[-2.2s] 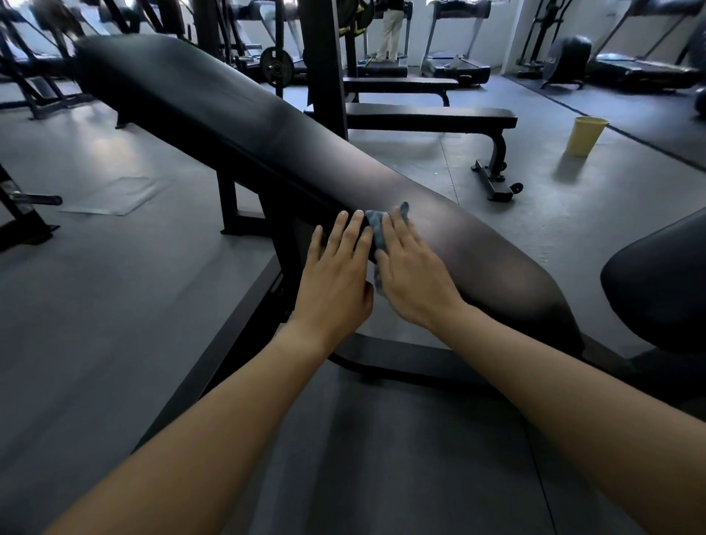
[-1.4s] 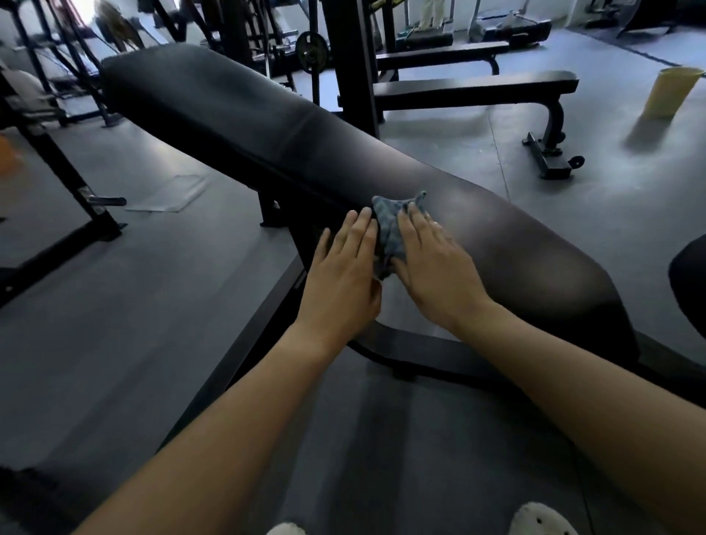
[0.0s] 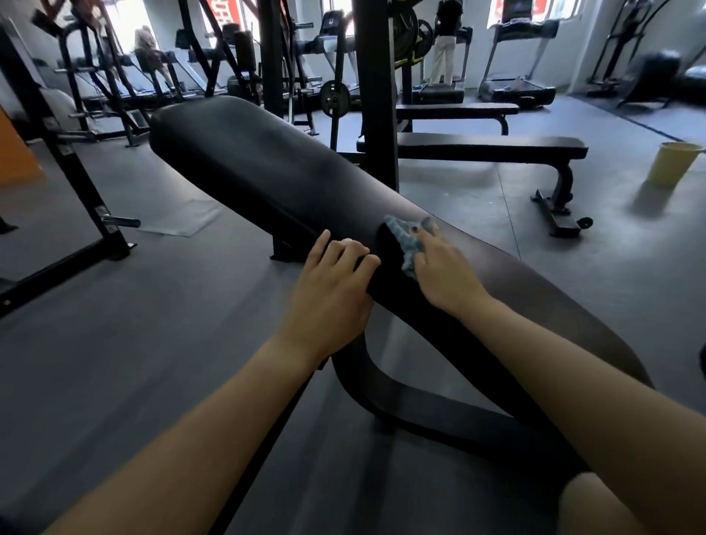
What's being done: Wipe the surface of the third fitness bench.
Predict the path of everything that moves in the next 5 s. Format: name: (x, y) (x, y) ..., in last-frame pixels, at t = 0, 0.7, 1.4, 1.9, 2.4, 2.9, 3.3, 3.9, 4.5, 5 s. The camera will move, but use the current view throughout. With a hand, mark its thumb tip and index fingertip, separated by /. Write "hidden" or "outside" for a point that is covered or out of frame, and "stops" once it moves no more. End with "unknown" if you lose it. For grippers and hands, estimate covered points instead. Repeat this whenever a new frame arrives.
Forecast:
blue-gray cleaning rag: (411, 239) (389, 246) (358, 253) (369, 267) (355, 256) (287, 206) (300, 226) (296, 227) (275, 216) (261, 208)
left hand: (361, 289)/(370, 261) (364, 301)/(373, 264) (315, 292)/(308, 233) (310, 294)/(306, 233) (305, 284)/(298, 232) (261, 240)/(251, 206) (249, 213)/(218, 184) (237, 207)/(204, 179) (231, 205)/(204, 176) (230, 211)/(205, 175)
right hand: (420, 253)/(411, 237) (403, 256)/(388, 227) (352, 265)/(362, 219) (370, 290)/(380, 241) (359, 297)/(366, 237) (275, 239)/(293, 181) (301, 256)/(297, 196) (305, 264)/(290, 200) (293, 245)/(261, 199) (281, 231)/(246, 201)

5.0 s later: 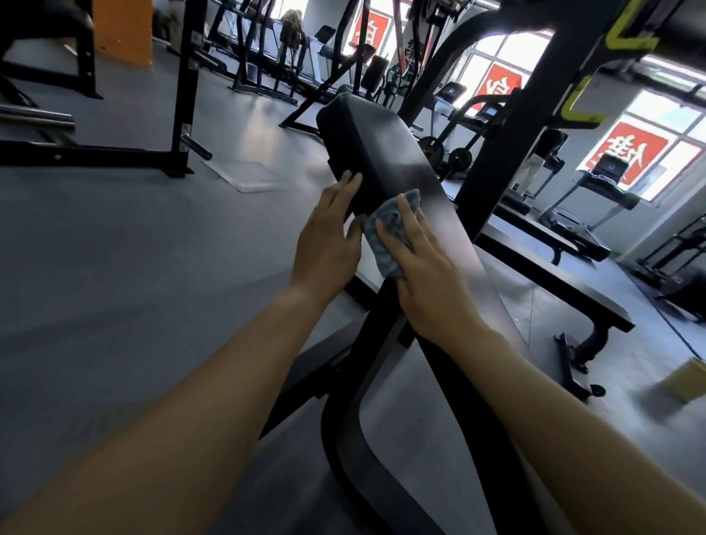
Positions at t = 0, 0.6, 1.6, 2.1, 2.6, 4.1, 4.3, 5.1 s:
blue-gray cleaning rag: (390, 232) (372, 185) (327, 134) (332, 135) (332, 115) (331, 114) (353, 148) (399, 233)
left hand: (357, 216)/(358, 173) (361, 221)/(339, 170) (396, 210)/(358, 190) (399, 206)/(363, 191) (401, 206)/(352, 160) (401, 208)/(351, 169) (385, 218)/(362, 196) (376, 270)/(377, 221)
right hand: (394, 263)/(382, 218) (382, 210)/(361, 170) (328, 148)/(318, 152) (339, 158)/(324, 148) (336, 138)/(325, 117) (331, 134)/(317, 121) (349, 180)/(329, 162) (389, 269)/(378, 238)

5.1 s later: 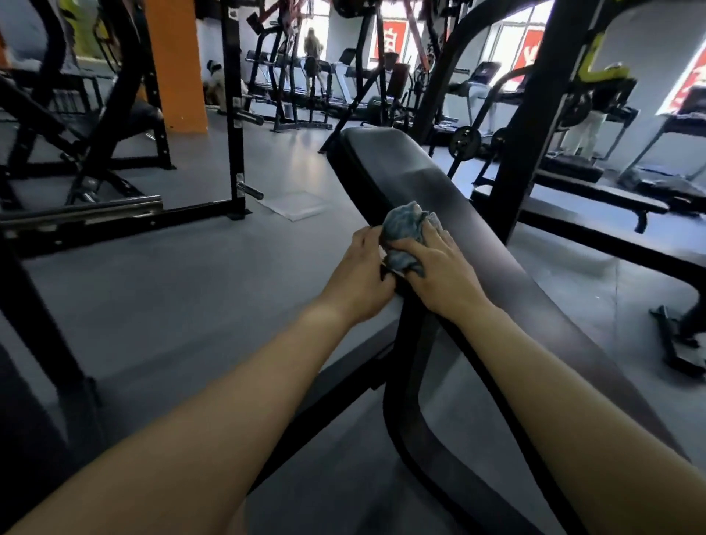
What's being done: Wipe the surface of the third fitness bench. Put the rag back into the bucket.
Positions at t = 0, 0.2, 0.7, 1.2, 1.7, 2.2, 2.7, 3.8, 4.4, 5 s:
blue-gray cleaning rag: (406, 236) (431, 272) (514, 388) (586, 511) outside outside outside hidden hidden hidden
left hand: (389, 271)/(385, 230) (403, 282)/(397, 238) (487, 362)/(495, 326) (542, 473)/(548, 431) outside outside outside unknown
right hand: (403, 268)/(389, 244) (434, 306)/(416, 281) (507, 422)/(492, 397) outside/(559, 523) outside outside outside unknown

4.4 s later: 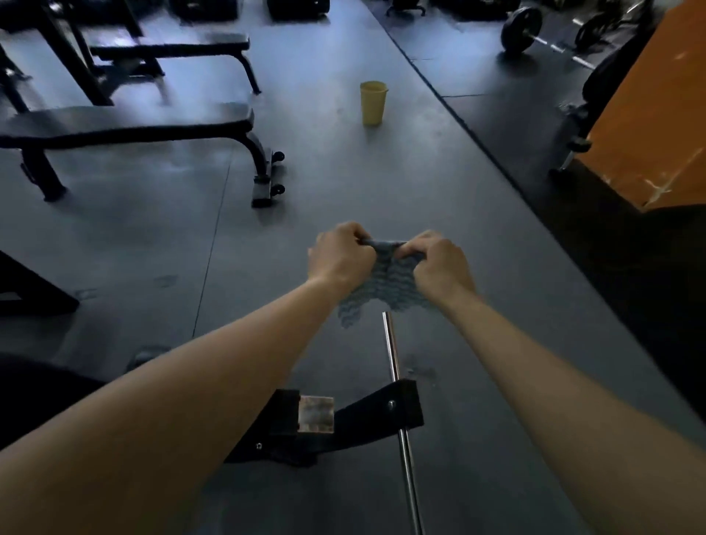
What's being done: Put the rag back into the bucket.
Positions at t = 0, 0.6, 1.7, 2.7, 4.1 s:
blue-gray cleaning rag: (385, 278) outside outside outside (380, 79)
left hand: (364, 254)/(376, 248) outside/(649, 29) outside outside (380, 80)/(381, 83)
right hand: (426, 265)/(397, 258) outside outside outside (384, 81)/(382, 82)

